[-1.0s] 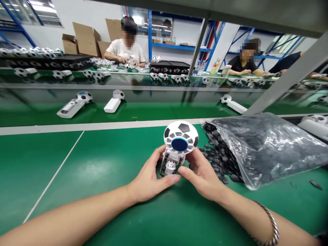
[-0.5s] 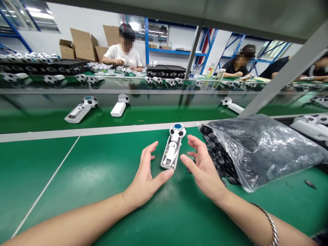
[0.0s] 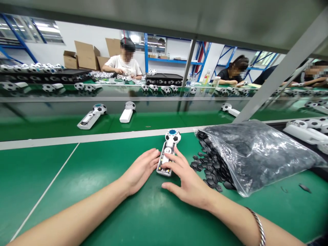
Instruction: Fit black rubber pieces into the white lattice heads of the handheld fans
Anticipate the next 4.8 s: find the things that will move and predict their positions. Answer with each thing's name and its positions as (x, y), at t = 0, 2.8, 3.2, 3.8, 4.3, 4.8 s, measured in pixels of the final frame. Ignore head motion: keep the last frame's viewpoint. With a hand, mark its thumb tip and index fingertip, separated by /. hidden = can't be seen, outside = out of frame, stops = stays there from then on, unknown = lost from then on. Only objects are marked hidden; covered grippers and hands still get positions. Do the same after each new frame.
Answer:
white handheld fan with soccer-ball head: (169, 152) (169, 208) (176, 189) (174, 180) (167, 177) (166, 173)
left hand: (158, 151)/(161, 149) (164, 183)/(165, 174) unknown
right hand: (164, 186)/(161, 169) (207, 216)/(172, 177) (205, 200)/(176, 157) (190, 175)/(186, 138) (179, 180)/(175, 154) (177, 172)/(176, 142)

